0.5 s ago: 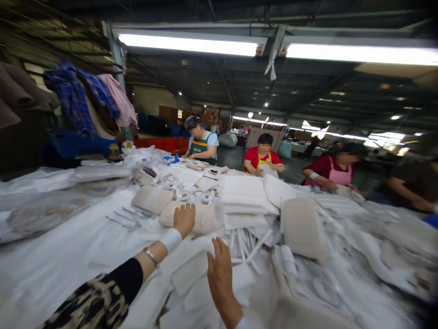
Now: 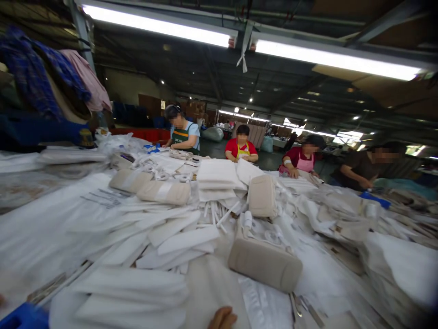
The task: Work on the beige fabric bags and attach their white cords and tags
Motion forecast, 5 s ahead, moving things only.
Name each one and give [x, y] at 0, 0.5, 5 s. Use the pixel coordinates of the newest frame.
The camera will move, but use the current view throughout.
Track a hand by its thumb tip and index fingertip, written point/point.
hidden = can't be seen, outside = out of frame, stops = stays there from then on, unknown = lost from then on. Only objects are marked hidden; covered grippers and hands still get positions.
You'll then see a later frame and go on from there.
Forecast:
left hand: [227, 318]/[238, 310] outside outside

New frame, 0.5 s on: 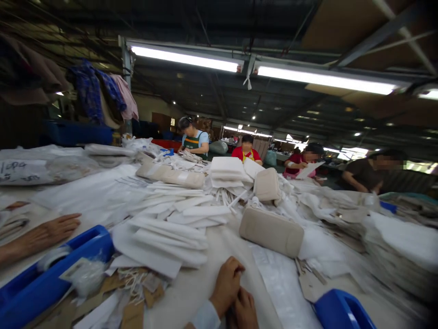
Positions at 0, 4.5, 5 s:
small crumpled clear plastic packet: [88, 277] outside hidden

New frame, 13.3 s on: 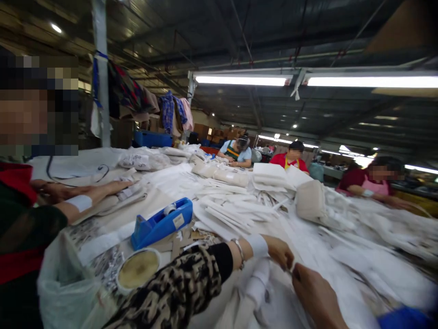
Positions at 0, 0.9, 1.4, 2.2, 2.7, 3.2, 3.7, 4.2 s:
beige fabric bag with white-wrapped straps: [264, 297] outside outside outside outside outside outside outside
left hand: [287, 272]/[288, 272] [252, 243]/[252, 246] [248, 317]/outside outside/[251, 279] outside/[246, 300] outside/[247, 297] [236, 316]/[238, 318] [243, 308]/[252, 307]
right hand: [299, 278]/[295, 283] [359, 316]/[346, 294] unknown

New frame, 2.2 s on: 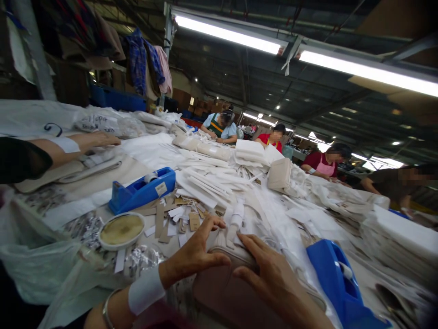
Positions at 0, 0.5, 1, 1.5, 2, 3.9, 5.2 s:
beige fabric bag with white-wrapped straps: [250, 279] [246, 276] [246, 273] [238, 269] [248, 274] [252, 282] [227, 279]
left hand: [232, 268]/[230, 228] [228, 274]/[225, 242] [228, 272]/[226, 240] [216, 254]/[216, 256] [222, 247]/[229, 246] [225, 257]/[223, 257] [224, 252]/[225, 251]
right hand: [240, 268]/[237, 235] [233, 268]/[227, 258] [233, 271]/[225, 259] [233, 275]/[227, 255] [230, 271]/[224, 256] [247, 227]/[238, 215] [157, 195]/[160, 185]

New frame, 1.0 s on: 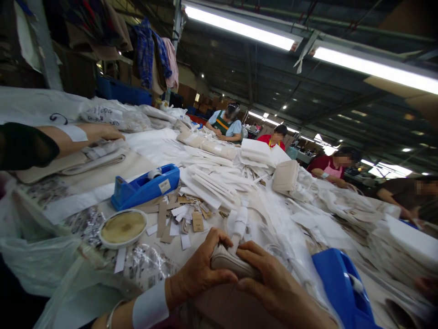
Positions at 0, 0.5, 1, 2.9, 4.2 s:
beige fabric bag with white-wrapped straps: [253, 283] [244, 277] [255, 284] [258, 292] [233, 289]
left hand: [237, 284]/[232, 247] [221, 260]/[221, 261] [229, 254]/[236, 253] [231, 264]/[228, 264] [231, 260]/[231, 257]
right hand: [240, 281]/[232, 267] [238, 284]/[232, 261] [237, 281]/[230, 263] [255, 233]/[245, 220] [161, 193]/[164, 182]

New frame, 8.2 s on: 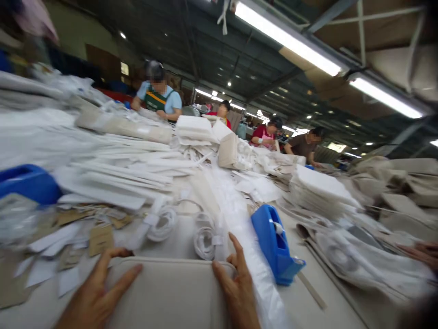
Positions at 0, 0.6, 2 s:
beige fabric bag with white-wrapped straps: [168, 288] [150, 299] hidden
left hand: [138, 262]/[129, 253] [127, 284]/[151, 265] unknown
right hand: [218, 257]/[231, 235] [175, 241]/[162, 226] [192, 237]/[195, 229]

